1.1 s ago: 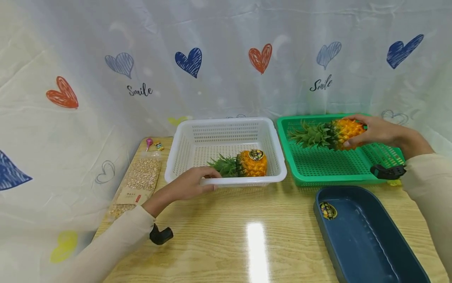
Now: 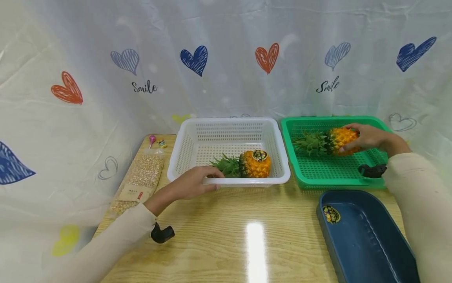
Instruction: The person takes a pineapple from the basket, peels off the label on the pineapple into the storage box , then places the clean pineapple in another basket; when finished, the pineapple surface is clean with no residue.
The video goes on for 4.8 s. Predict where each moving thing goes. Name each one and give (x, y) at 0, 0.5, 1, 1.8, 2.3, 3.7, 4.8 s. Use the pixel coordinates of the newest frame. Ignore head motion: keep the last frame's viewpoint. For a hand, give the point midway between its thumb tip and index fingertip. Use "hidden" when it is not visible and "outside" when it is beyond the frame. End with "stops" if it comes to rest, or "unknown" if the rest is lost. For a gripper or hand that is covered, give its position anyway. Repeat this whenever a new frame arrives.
right hand: (341, 137) (338, 139) (338, 139) (338, 140) (339, 141) (335, 128) (282, 148)

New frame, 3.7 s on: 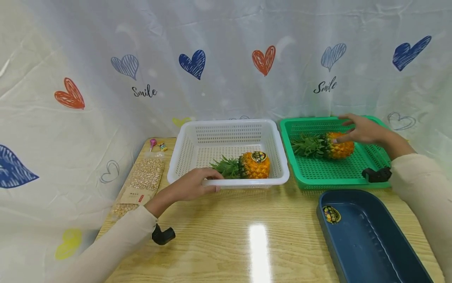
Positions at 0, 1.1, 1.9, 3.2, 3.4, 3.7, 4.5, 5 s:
left hand: (221, 187) (219, 185) (195, 168) (178, 161) stops
right hand: (333, 128) (280, 149) (263, 152) (248, 151) (247, 151) (246, 151) (239, 161) (242, 164)

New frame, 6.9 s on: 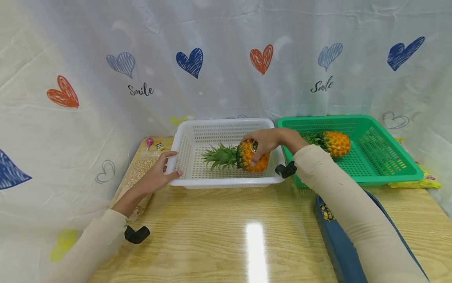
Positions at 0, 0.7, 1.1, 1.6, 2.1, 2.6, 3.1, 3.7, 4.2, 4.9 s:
small pineapple: (243, 156) (241, 156) (243, 162) (249, 173) (251, 188) (252, 205) (253, 218) stops
round black and yellow label: (254, 146) (256, 146) (260, 151) (269, 163) (274, 178) (274, 197) (275, 213) (270, 214) stops
right hand: (243, 153) (242, 154) (243, 158) (251, 169) (254, 184) (255, 202) (257, 216) stops

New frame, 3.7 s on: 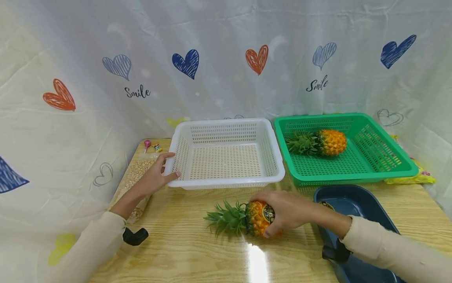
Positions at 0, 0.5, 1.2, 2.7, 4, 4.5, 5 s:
left hand: (176, 163) (171, 159) (178, 162) (241, 214) stops
right hand: (255, 217) (255, 215) (254, 216) (254, 215) (256, 207) (264, 206) (263, 206)

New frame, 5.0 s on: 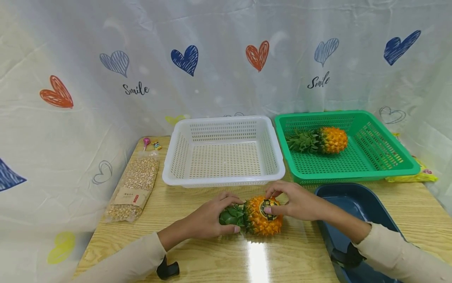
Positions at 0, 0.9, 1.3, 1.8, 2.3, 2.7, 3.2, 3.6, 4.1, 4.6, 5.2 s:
round black and yellow label: (269, 208) (269, 210) (272, 206) (277, 204) (290, 202) (304, 202) (320, 206) (329, 211) (339, 218) (343, 231) (346, 231)
right hand: (263, 205) (266, 205) (268, 203) (274, 201) (288, 199) (301, 198) (313, 200) (325, 203) (333, 210) (335, 225) (338, 225)

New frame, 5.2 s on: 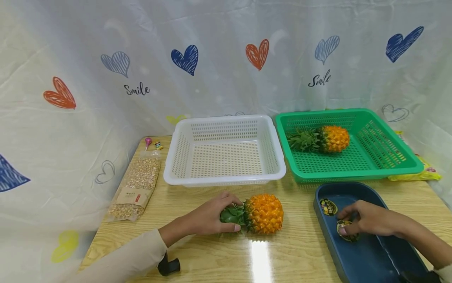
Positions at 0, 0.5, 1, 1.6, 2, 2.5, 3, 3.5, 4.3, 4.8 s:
right hand: (340, 224) (337, 218) (327, 210) (295, 204) (274, 204) (267, 200) (260, 200) (252, 208) (253, 213) (255, 214)

